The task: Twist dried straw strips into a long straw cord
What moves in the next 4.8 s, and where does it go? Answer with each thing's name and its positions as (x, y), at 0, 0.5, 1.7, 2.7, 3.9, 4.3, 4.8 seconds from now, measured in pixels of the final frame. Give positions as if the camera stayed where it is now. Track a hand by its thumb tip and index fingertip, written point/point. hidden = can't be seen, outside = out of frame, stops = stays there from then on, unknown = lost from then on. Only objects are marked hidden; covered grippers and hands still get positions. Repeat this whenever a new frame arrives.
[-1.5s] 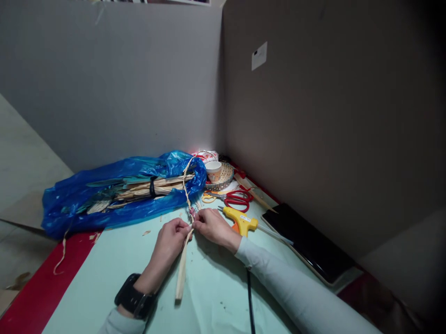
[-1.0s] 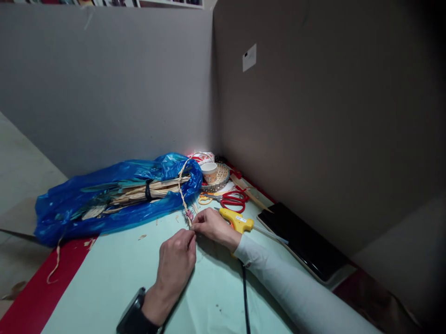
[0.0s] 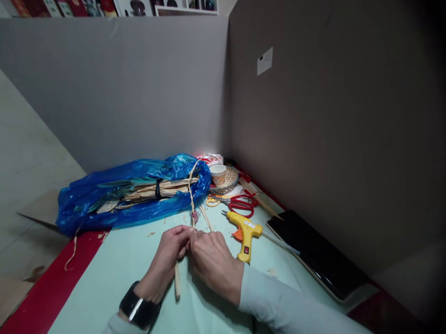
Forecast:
dried straw strip: hidden hidden hidden hidden (197, 206) (213, 189) (239, 279)
left hand: (217, 229)/(215, 234) (218, 231)/(216, 231) (220, 248)/(225, 246) (218, 230)/(215, 237) (217, 231)/(214, 238) (218, 231)/(216, 238) (219, 233)/(219, 234)
right hand: (216, 250)/(213, 249) (217, 226)/(218, 234) (219, 232)/(216, 234) (238, 212)/(237, 217) (227, 216)/(214, 212) (230, 197)/(224, 206) (222, 230)/(226, 243)

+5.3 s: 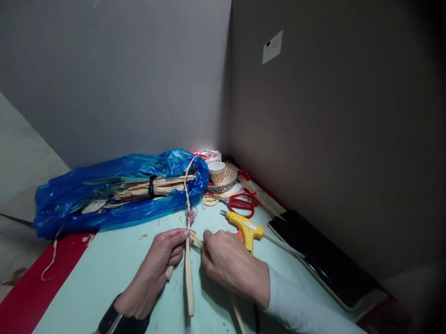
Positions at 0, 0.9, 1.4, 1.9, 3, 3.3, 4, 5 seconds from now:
dried straw strip: (231, 297) (225, 292) (230, 300) (233, 314) (203, 298) (205, 303) (206, 305) (202, 309)
left hand: (213, 230)/(209, 239) (215, 230)/(210, 237) (217, 235)/(213, 237) (218, 231)/(220, 233) (218, 233)/(217, 231) (218, 233)/(216, 231) (215, 234)/(208, 226) (223, 237)/(220, 234)
right hand: (228, 246)/(229, 249) (219, 235)/(221, 243) (227, 239)/(228, 247) unknown

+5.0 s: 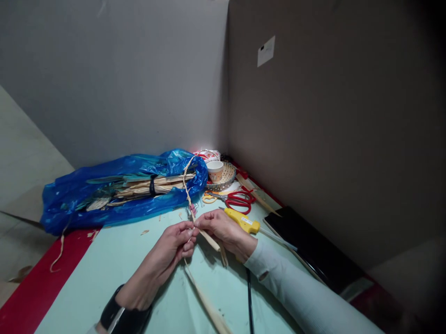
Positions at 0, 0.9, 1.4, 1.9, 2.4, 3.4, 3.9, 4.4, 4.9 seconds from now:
dried straw strip: (201, 295) (179, 291) (157, 293) (162, 286) (162, 283) (175, 270) (181, 264) (170, 286) (164, 294)
left hand: (220, 231)/(218, 228) (213, 225)/(213, 227) (201, 223)/(201, 222) (202, 229)/(196, 222) (212, 229)/(213, 231) (215, 233)/(205, 234) (213, 219)/(208, 216) (210, 220)/(212, 212) (211, 225)/(211, 209)
right hand: (214, 222)/(214, 230) (219, 229)/(219, 241) (218, 228)/(217, 239) (216, 229)/(217, 240) (216, 228)/(216, 238) (210, 225)/(208, 233) (212, 227)/(206, 232) (204, 221)/(202, 242) (207, 225)/(206, 237)

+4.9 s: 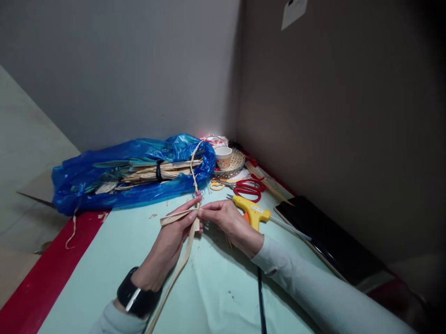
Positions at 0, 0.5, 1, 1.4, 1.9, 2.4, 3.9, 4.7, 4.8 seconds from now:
dried straw strip: (176, 274) (180, 263) (190, 237) (184, 251) (175, 271) (177, 286) (165, 293) (234, 262) (240, 265)
left hand: (219, 210)/(219, 195) (222, 212)/(218, 200) (218, 214)/(221, 214) (228, 229)/(243, 232) (233, 216)/(231, 214) (227, 214)/(224, 219) (223, 219)/(218, 232) (216, 214)/(217, 223) (222, 214)/(223, 218)
right hand: (217, 210)/(216, 222) (216, 207)/(219, 217) (223, 209)/(222, 219) (225, 211)/(228, 216) (218, 206)/(220, 222) (228, 212)/(224, 220) (221, 216)/(224, 228) stops

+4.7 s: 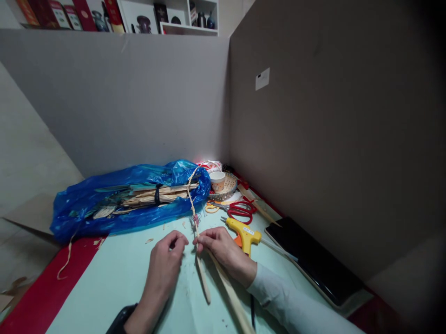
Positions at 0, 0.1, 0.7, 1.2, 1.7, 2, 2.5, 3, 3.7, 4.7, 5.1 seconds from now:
dried straw strip: (228, 288) (234, 291) (230, 302) (246, 298) (242, 307) (245, 305) (240, 304) (210, 270) hidden (209, 304) (202, 327)
left hand: (212, 238)/(213, 247) (217, 237)/(218, 242) (220, 241)/(212, 253) (217, 243)/(212, 248) (218, 247)/(215, 249) (216, 249)/(216, 262) (225, 261)/(227, 275) (222, 247)/(218, 251) (219, 247)/(218, 252) (214, 248)/(212, 255) (222, 258)/(227, 263)
right hand: (218, 238)/(217, 251) (218, 239)/(218, 255) (224, 242)/(225, 247) (219, 233)/(217, 238) (219, 245)/(219, 254) (222, 248)/(221, 255) (218, 246)/(218, 251) (222, 246)/(217, 253) (222, 264)/(218, 266) (218, 249)/(219, 262) (220, 249)/(218, 259)

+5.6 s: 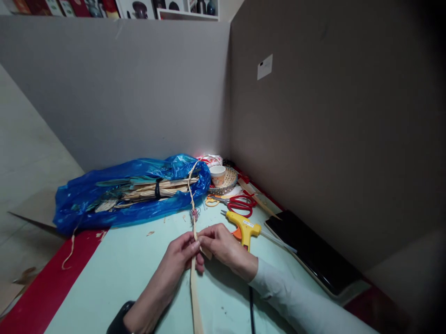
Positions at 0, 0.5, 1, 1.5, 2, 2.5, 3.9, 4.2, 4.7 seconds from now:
dried straw strip: (194, 297) (176, 303) (181, 288) (179, 285) (176, 283) (173, 291) (172, 298) (172, 298) (174, 304)
dried straw strip: (260, 200) (260, 200) (260, 200) (246, 182) (246, 190) (245, 220) (248, 306) (246, 305) (242, 300)
left hand: (223, 236)/(222, 238) (223, 239)/(221, 243) (222, 237)/(215, 249) (219, 236)/(218, 243) (218, 236)/(218, 243) (219, 236)/(218, 244) (219, 236)/(220, 240) stops
right hand: (220, 240)/(217, 253) (225, 242)/(222, 252) (226, 242)/(226, 245) (262, 198)/(260, 204) (271, 190)/(265, 185) (246, 206)/(245, 207) (226, 252)/(233, 266) (227, 252)/(232, 267) (219, 233)/(219, 237)

